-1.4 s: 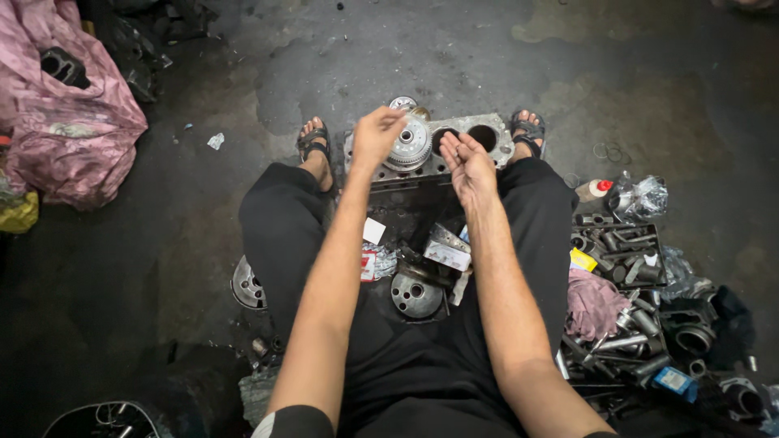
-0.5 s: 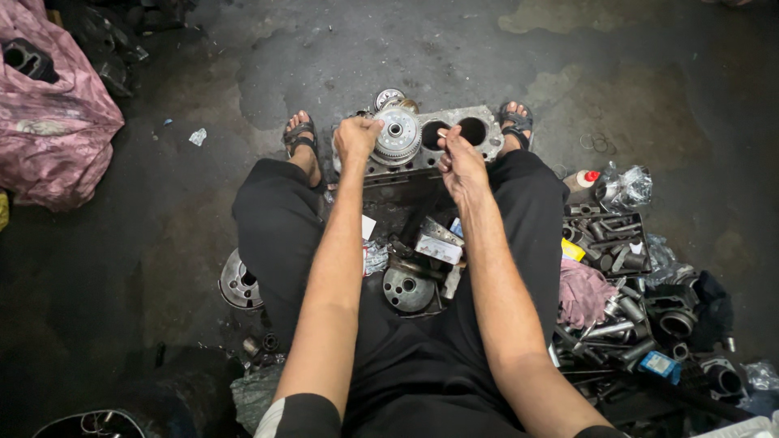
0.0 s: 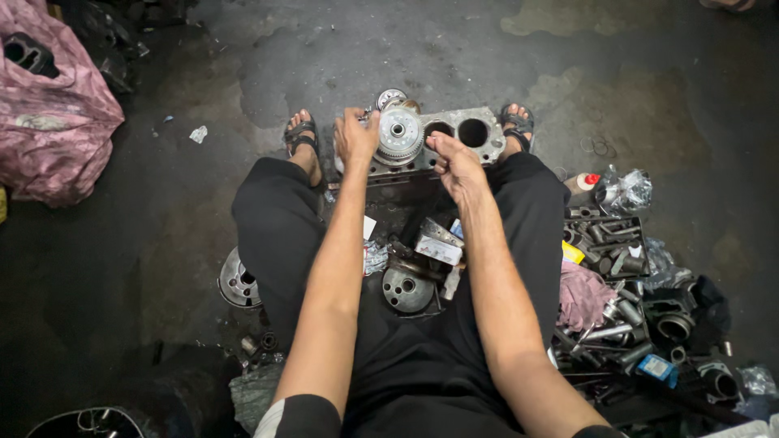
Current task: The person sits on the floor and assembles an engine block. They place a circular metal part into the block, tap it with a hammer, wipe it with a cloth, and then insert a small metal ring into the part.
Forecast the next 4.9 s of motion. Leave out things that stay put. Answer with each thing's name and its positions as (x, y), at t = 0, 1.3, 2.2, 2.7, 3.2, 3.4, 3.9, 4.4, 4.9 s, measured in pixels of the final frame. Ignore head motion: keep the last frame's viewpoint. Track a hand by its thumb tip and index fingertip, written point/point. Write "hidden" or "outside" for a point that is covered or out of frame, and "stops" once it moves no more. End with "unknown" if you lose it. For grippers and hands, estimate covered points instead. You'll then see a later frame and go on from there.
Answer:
left hand: (383, 104)/(360, 99) (337, 110)/(330, 107) (348, 121)/(341, 118) (350, 121)/(341, 117) (364, 136)/(357, 129) (370, 137)/(365, 127) (391, 91)/(390, 81) (392, 122)/(383, 104) (422, 161)/(407, 92)
right hand: (433, 128)/(426, 124) (407, 116)/(421, 115) (442, 103)/(437, 103) (428, 121)/(425, 110) (416, 110)/(416, 108) (410, 115)/(412, 117) (415, 117)/(418, 122) (418, 111)/(430, 108) (437, 131)/(441, 114)

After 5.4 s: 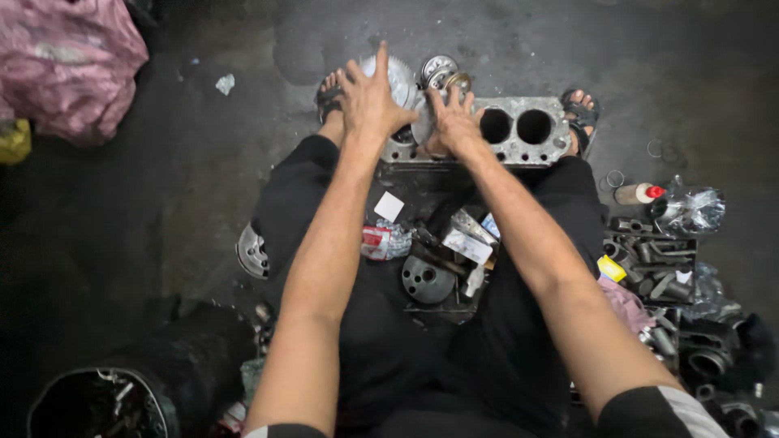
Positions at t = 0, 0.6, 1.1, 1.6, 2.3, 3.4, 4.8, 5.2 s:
silver circular toothed clutch hub: (388, 85) (450, 124) hidden hidden (477, 142) (458, 130) (453, 125) (453, 125)
grey round metal plate: (422, 119) (509, 117) (442, 116) (459, 118) (466, 166) hidden hidden hidden
left hand: (414, 119)/(381, 38) (465, 165)/(451, 80) (436, 86)/(410, 14) (453, 92)/(431, 55) (445, 96)/(428, 62) (445, 142)/(431, 118) (394, 116)/(389, 101) (401, 113)/(395, 97)
right hand: (423, 158)/(429, 90) (474, 140)/(518, 93) (420, 152)/(445, 84) (423, 155)/(441, 122) (519, 128)/(490, 117) (509, 125)/(469, 129) (462, 226)/(471, 213) (490, 246)/(500, 243)

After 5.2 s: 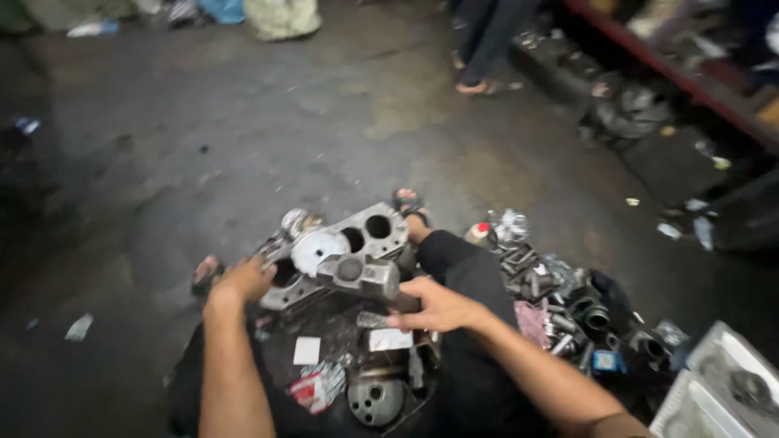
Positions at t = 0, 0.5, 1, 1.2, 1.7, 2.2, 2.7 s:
steel hammer with dark handle: (371, 282) (446, 170) (387, 203) (378, 178) (355, 227) (332, 218) (331, 220)
left hand: (276, 266)/(265, 256) (292, 268)/(280, 258) (291, 274)/(280, 264) (288, 271)/(274, 260) (307, 271)/(276, 238) (314, 287)/(285, 261) (308, 290)/(286, 264)
right hand: (395, 327)/(402, 320) (385, 186)/(402, 203) (361, 212)/(367, 224) (360, 200)/(367, 215) (353, 251)/(355, 253) (332, 247)/(335, 252) (332, 252)/(334, 258)

